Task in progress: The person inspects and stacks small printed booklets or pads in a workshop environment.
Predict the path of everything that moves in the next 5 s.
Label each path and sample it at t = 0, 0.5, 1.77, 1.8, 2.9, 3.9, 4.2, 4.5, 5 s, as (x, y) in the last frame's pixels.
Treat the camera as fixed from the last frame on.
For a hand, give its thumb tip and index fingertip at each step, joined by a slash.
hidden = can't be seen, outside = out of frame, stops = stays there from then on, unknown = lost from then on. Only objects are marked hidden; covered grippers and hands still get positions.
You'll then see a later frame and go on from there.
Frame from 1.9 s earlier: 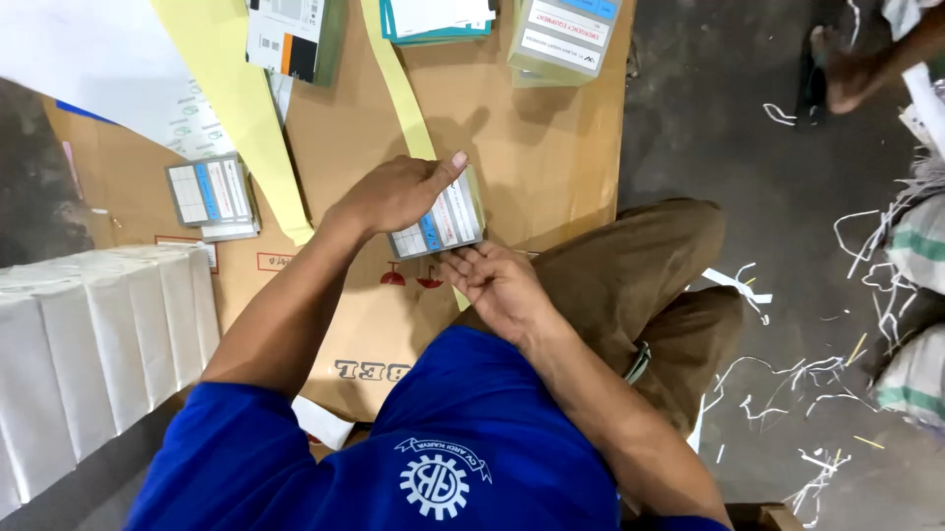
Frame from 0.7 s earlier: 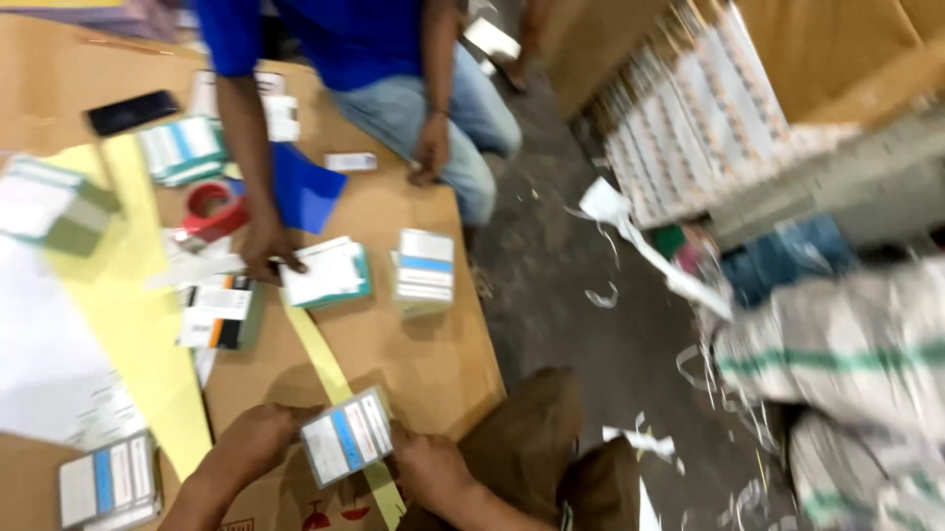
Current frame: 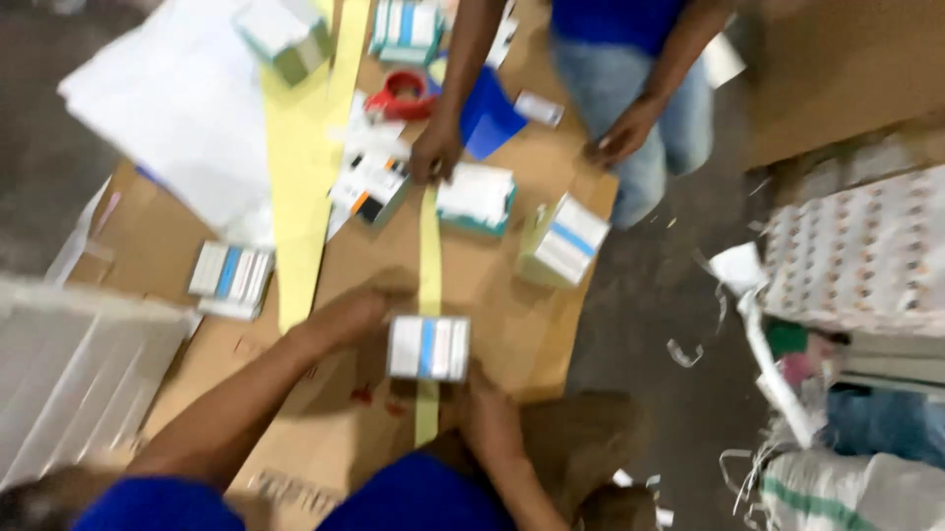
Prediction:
tall stack of grey cards with blue stripe: (428, 348) (418, 314) stops
long yellow paper strip: (430, 288) (430, 288) (427, 261) (425, 260) (424, 261) (423, 270) (428, 269) (439, 279) (421, 360)
left hand: (397, 323)/(416, 296) (410, 363)/(376, 303) (442, 219)/(419, 193) (440, 219)/(420, 195) (424, 220)/(418, 220) (422, 293)/(414, 286) (426, 288)/(418, 285) (434, 292)/(429, 284) (434, 287)/(433, 283)
right hand: (470, 388)/(471, 358) (458, 350)/(475, 325) (414, 375)/(450, 350) (410, 376)/(450, 348) (418, 389)/(434, 388) (430, 309)/(430, 318) (427, 317)/(434, 315) (438, 279)/(439, 281) (438, 277)/(438, 278)

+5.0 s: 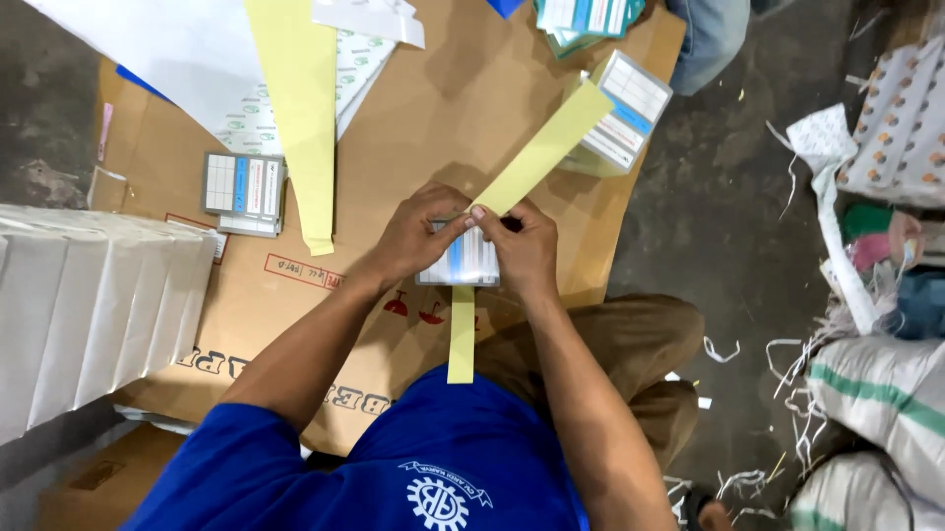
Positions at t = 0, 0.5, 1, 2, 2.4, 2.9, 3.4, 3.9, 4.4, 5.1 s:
long yellow paper strip: (464, 302) (455, 311) (451, 313) (461, 204) (461, 204) (468, 292) (462, 290) (460, 201) stops
short torn yellow paper strip: hidden hidden (572, 191) (407, 111) stops
left hand: (473, 222)/(472, 217) (471, 221)/(468, 218) (466, 210)/(465, 207) (393, 154)/(395, 145) (412, 266)/(416, 257) (423, 326)/(446, 328) (433, 362)/(445, 330) (451, 290)/(453, 293) (451, 291)/(459, 295) (454, 290)/(462, 292)
right hand: (478, 210)/(478, 210) (482, 204)/(477, 209) (513, 187)/(505, 194) (541, 274)/(539, 264) (504, 341)/(469, 324) (480, 360)/(460, 349) (473, 339)/(456, 322) (463, 291)/(465, 290) stops

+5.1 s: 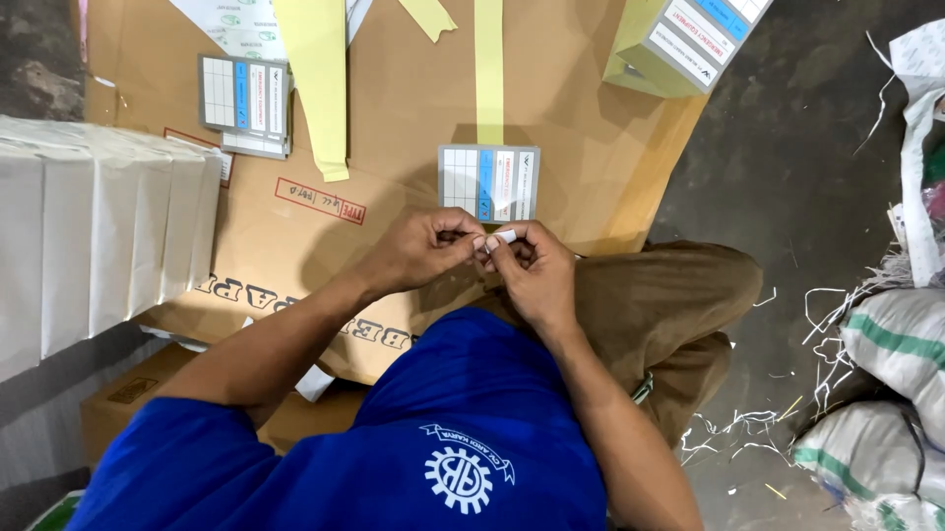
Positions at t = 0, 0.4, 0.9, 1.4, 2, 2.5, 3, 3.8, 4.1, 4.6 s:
left hand: (477, 241)/(487, 243) (471, 246)/(480, 246) (468, 253)/(473, 252) (472, 264)/(476, 262) (463, 267)/(470, 265) (465, 253)/(470, 251) (468, 260)/(472, 252) (465, 249)/(466, 244) (478, 267)/(476, 254) (479, 278)/(493, 247)
right hand: (492, 238)/(494, 236) (490, 242)/(492, 238) (486, 249)/(488, 240) (486, 253)/(486, 245) (486, 257)/(487, 247) (497, 250)/(519, 238) (480, 260)/(485, 253) (502, 299)/(503, 293) (561, 230)/(561, 216) (509, 261)/(511, 254)

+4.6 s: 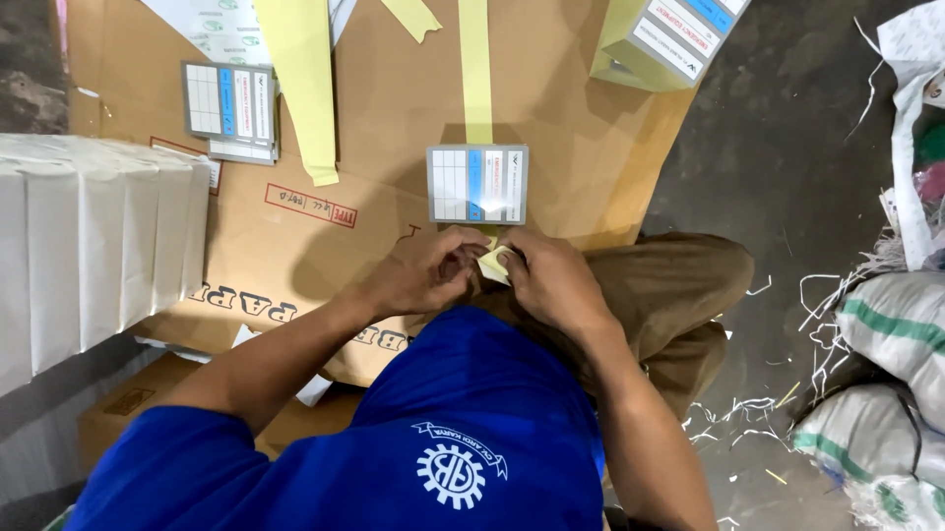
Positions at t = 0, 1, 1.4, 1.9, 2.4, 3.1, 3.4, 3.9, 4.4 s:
small yellow backing paper scrap: hidden (572, 243) hidden hidden hidden (549, 254) stops
left hand: (471, 275)/(483, 244) (461, 281)/(470, 249) (434, 207)/(430, 202) (470, 29)/outside (445, 35)/(435, 12) (410, 177)/(445, 191) (416, 176)/(451, 190) (445, 45)/(442, 10) (336, 134)/(345, 76)
right hand: (500, 257)/(502, 250) (564, 240)/(578, 214) (518, 209)/(538, 184) (508, 204)/(527, 183) (531, 210)/(552, 194) (492, 235)/(498, 229) (489, 239)/(494, 238) (528, 221)/(538, 202) (551, 211)/(565, 184)

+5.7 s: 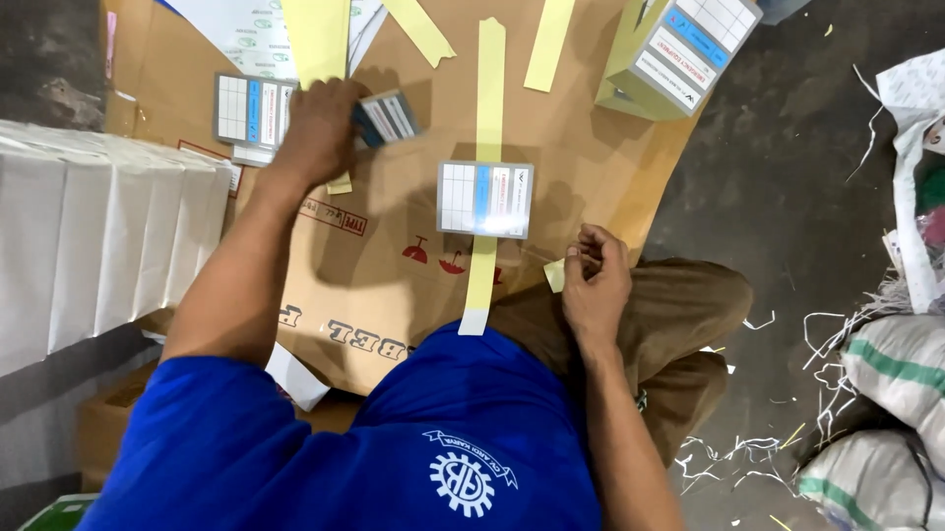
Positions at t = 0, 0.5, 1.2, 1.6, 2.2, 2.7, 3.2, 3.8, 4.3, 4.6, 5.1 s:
thin bunch of grey cards with blue stripe: (385, 118) (503, 188) (502, 195) hidden hidden hidden hidden hidden hidden hidden hidden
left hand: (354, 141)/(366, 104) (481, 197)/(498, 128) (458, 247)/(460, 149) (448, 222)/(460, 150) (448, 233)/(456, 160) (460, 221)/(433, 175) (465, 219)/(465, 193) (452, 248)/(446, 152) (448, 242)/(457, 160) stops
right hand: (574, 248)/(586, 228) (532, 202)/(550, 160) (531, 217)/(544, 188) (517, 231)/(558, 148) (538, 239)/(510, 161) (527, 230)/(556, 189) (526, 237)/(546, 189) (539, 247)/(541, 159) (529, 249)/(537, 167) stops

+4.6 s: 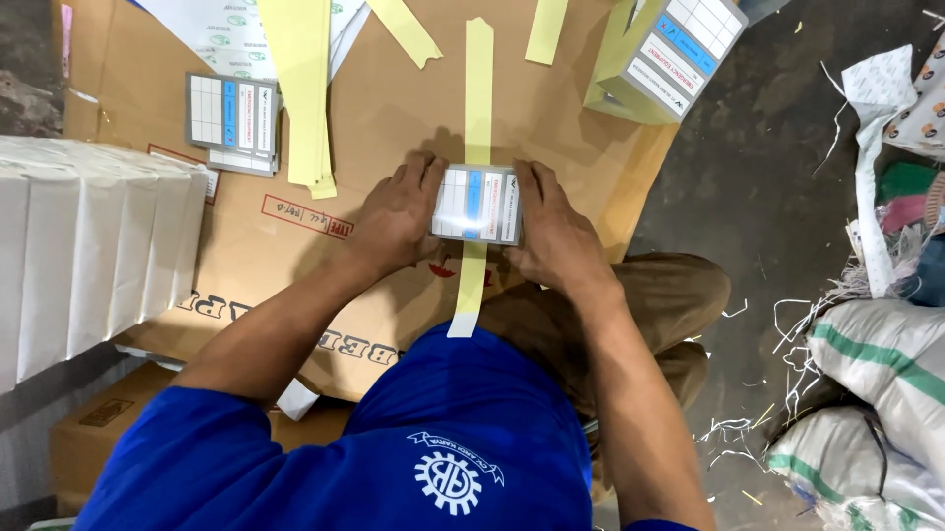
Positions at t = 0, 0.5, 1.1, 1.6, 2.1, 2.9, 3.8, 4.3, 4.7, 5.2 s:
long yellow paper strip: (477, 153) (477, 153) (477, 153) (477, 153) (477, 153) (477, 153) (483, 151) (502, 264) (481, 257) (472, 262)
left hand: (433, 240)/(442, 161) (432, 239)/(441, 161) (438, 242)/(438, 152) (448, 205)/(444, 196) (450, 208)/(446, 203) (471, 76)/(474, 7) (465, 77)/(471, 40) (484, 177)/(478, 149) (464, 225)/(476, 212) (465, 246)/(472, 226)
right hand: (517, 251)/(521, 167) (520, 244)/(520, 167) (522, 245)/(522, 164) (517, 247)/(524, 160) (513, 220)/(521, 180) (512, 215)/(542, 184) (508, 213)/(534, 183) (506, 216)/(534, 178) (509, 217)/(537, 181) (512, 230)/(524, 192)

